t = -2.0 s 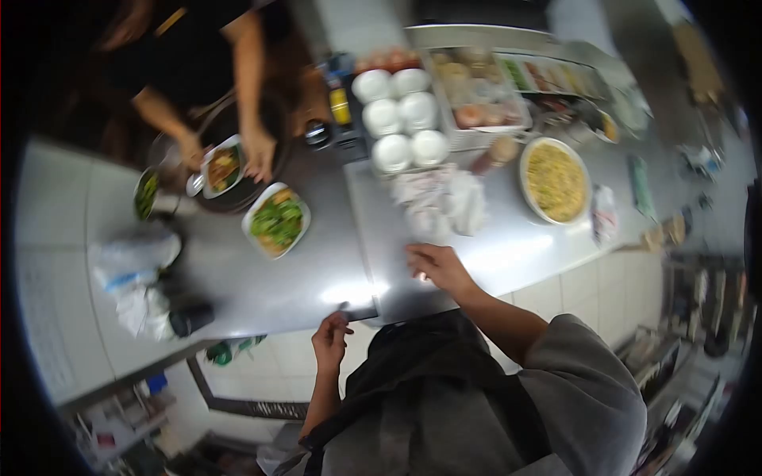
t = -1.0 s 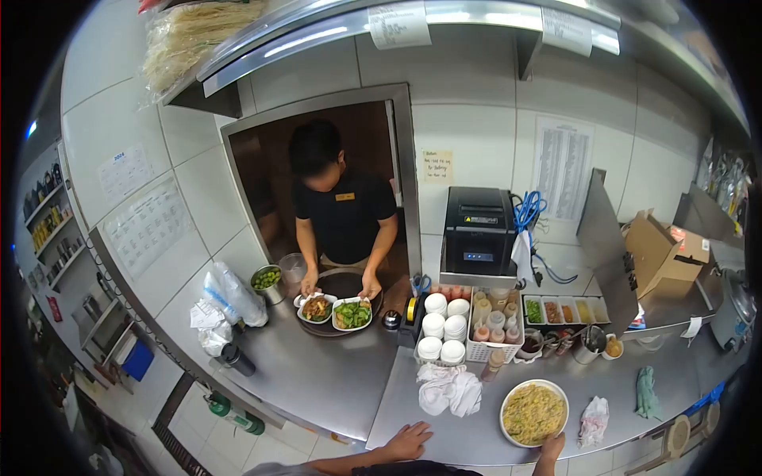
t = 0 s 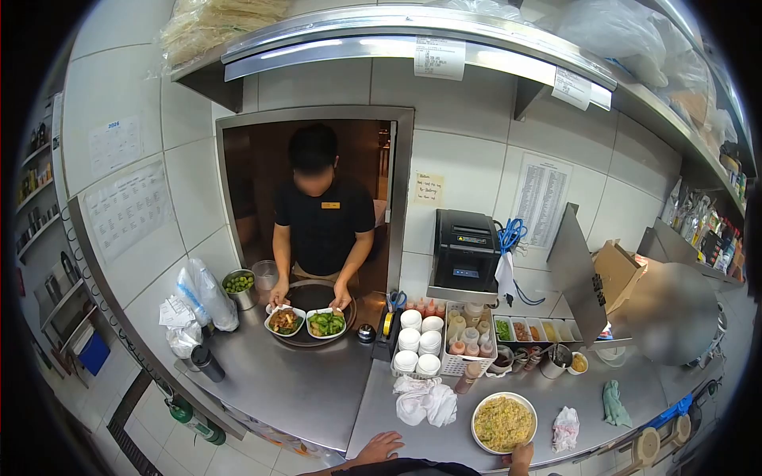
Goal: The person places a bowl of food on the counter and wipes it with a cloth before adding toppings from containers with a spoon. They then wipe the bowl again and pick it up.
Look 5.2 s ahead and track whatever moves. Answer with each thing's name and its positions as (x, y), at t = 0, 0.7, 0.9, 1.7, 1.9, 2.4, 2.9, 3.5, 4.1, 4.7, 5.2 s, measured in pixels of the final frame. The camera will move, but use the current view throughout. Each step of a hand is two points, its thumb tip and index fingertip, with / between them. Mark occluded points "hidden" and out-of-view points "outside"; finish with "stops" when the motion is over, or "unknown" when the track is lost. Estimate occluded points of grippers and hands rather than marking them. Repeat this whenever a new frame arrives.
white bowl of fried rice: (504, 422) (505, 423) (505, 422) (502, 424) (487, 434) (371, 402) (306, 379) (292, 369) (293, 278) stops
left hand: (398, 455)/(403, 444) (396, 455)/(403, 444) (396, 455)/(404, 445) (397, 453)/(403, 443) (402, 443)/(405, 436) (346, 429)/(351, 412) (295, 414)/(295, 399) (285, 394)/(283, 381) (283, 399)/(284, 394) (290, 417)/(291, 411) (290, 417)/(291, 411)
right hand: (520, 444)/(524, 442) (519, 444)/(521, 444) (519, 444)/(521, 444) (515, 446)/(517, 446) (507, 448)/(510, 448) (410, 415)/(410, 411) (363, 412)/(367, 402) (397, 457)/(399, 445) (431, 96)/(439, 63) (425, 98)/(440, 66) (417, 87)/(437, 58)

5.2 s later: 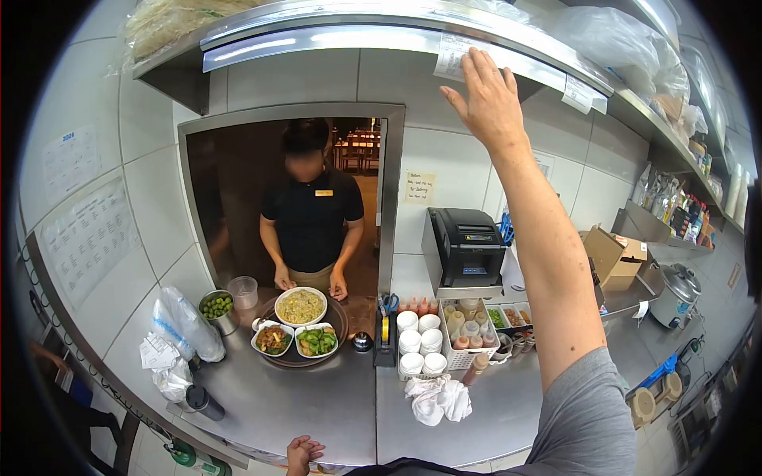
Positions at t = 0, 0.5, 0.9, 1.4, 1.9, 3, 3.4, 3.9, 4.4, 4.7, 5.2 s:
left hand: (310, 444)/(308, 438) (310, 445)/(308, 438) (326, 437)/(326, 432) (333, 454)/(332, 448) outside (487, 434)/(487, 432) (532, 381)/(531, 382) (549, 365)/(547, 364) (569, 373)/(566, 373) (613, 381)/(613, 381) (637, 436)/(638, 435)
right hand: (446, 86)/(466, 58) (438, 375)/(433, 361) (479, 468)/(483, 451) (483, 465)/(486, 451) outside outside outside outside outside (610, 475)/outside outside

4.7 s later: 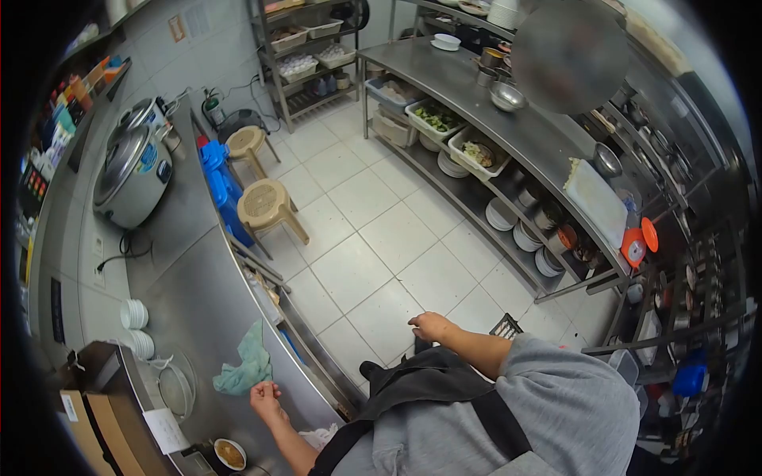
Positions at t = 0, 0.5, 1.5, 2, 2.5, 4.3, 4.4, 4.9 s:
left hand: (264, 382)/(265, 383) (357, 311)/(355, 311) (612, 278)/(610, 279) (678, 319)/(678, 320) (663, 364)/(669, 368) (616, 333)/(614, 330) (616, 335)/(613, 334) (616, 348)/(613, 347)
right hand: (417, 332)/(412, 323) (510, 317)/(506, 314) (554, 396)/(551, 397) (576, 381)/(573, 383) (608, 429)/(605, 432) (596, 434)/(593, 434) (597, 434)/(593, 434) (608, 422)/(605, 422)

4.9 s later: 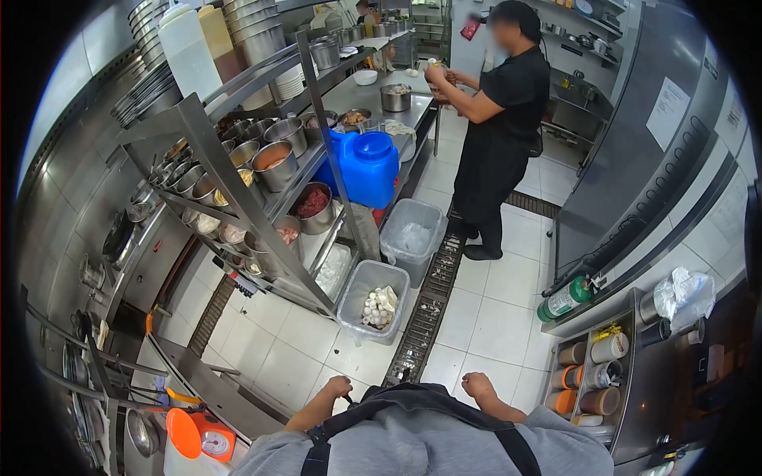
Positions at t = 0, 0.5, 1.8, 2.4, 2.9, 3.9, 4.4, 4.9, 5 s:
left hand: (347, 389)/(346, 388) (329, 402)/(330, 402) (233, 358)/(234, 355) (229, 356)/(228, 355) (214, 328)/(214, 328) (157, 349)/(161, 354) (169, 359)/(172, 362) (143, 405)/(144, 404) (125, 405)/(127, 405)
right hand: (465, 382)/(464, 380) (474, 379)/(475, 380) (331, 369)/(335, 369) (261, 303)/(265, 303) (251, 292)/(256, 292) (190, 264)/(193, 263) (138, 279)/(141, 280) (110, 325)/(112, 322) (96, 332)/(98, 331)

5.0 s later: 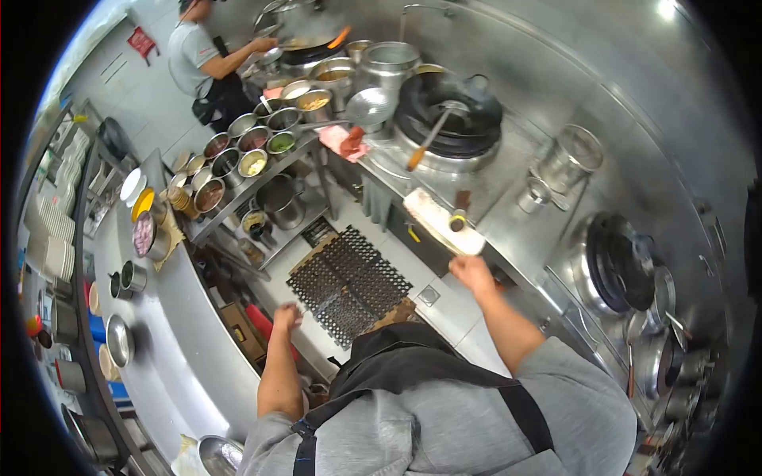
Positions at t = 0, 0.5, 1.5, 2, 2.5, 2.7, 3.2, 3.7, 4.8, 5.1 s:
long steel ladle with wooden handle: (438, 129) (433, 128) (417, 91) (406, 27) (410, 21) (426, 47) (439, 115) (412, 103) stops
steel container of green scallions: (281, 143) (281, 143) (281, 143) (281, 143) (281, 143) (281, 143) (281, 143) (282, 146) (282, 148) (309, 151)
left hand: (297, 308)/(300, 306) (291, 333)/(290, 339) (252, 270)/(253, 270) (270, 236)/(273, 238) (264, 257)/(265, 262) (274, 236)/(273, 242) (289, 147)/(287, 152) (281, 144)/(280, 147) (241, 180)/(237, 181) (253, 163)/(248, 165)
right hand: (452, 267)/(455, 268) (414, 157)/(427, 152) (410, 122)/(414, 125) (402, 49)/(404, 50) (411, 39)/(413, 40) (425, 73)/(428, 75) (436, 148)/(445, 143) (411, 87)/(414, 84) (293, 145)/(296, 145) (321, 146)/(324, 144)

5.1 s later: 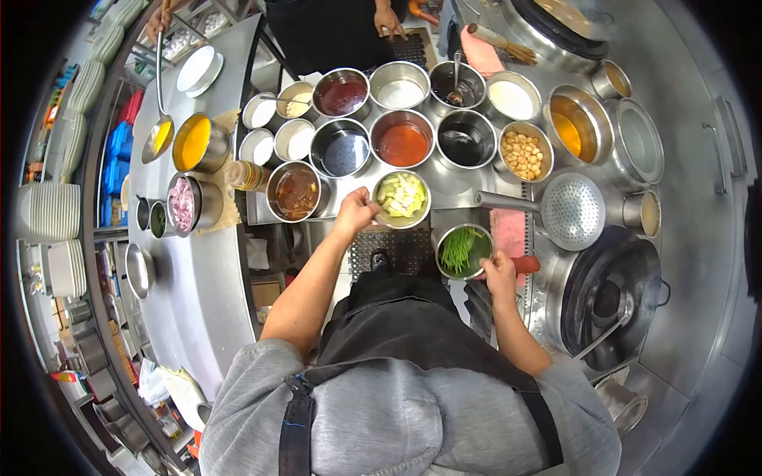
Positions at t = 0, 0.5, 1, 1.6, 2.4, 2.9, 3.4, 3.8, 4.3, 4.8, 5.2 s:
steel container of green scallions: (464, 251) (448, 248) (378, 188) (377, 186) (377, 186) (377, 186) (377, 186) (377, 186) (377, 186) hidden hidden
steel container of pale chopped vegetables: (401, 198) (442, 185) (442, 185) (442, 185) (442, 185) (442, 185) (442, 185) (442, 185) hidden hidden hidden
left hand: (378, 208)/(369, 208) (396, 215)/(395, 213) (333, 262)/(333, 259) (386, 189)/(380, 178) (381, 195)/(377, 193) (382, 184)/(380, 182) (343, 278)/(341, 277) (313, 337)/(311, 336) (376, 388)/(378, 387) (377, 408)/(380, 406) (405, 435)/(409, 431)
right hand: (482, 260)/(488, 264) (469, 259)/(476, 266) (399, 206)/(405, 213) (464, 289)/(467, 291) (477, 285)/(481, 285) (475, 291)/(480, 290) (479, 280)/(484, 278) (379, 266)/(386, 260) (368, 251)/(372, 243) (289, 346)/(289, 339) (297, 448)/(294, 449)

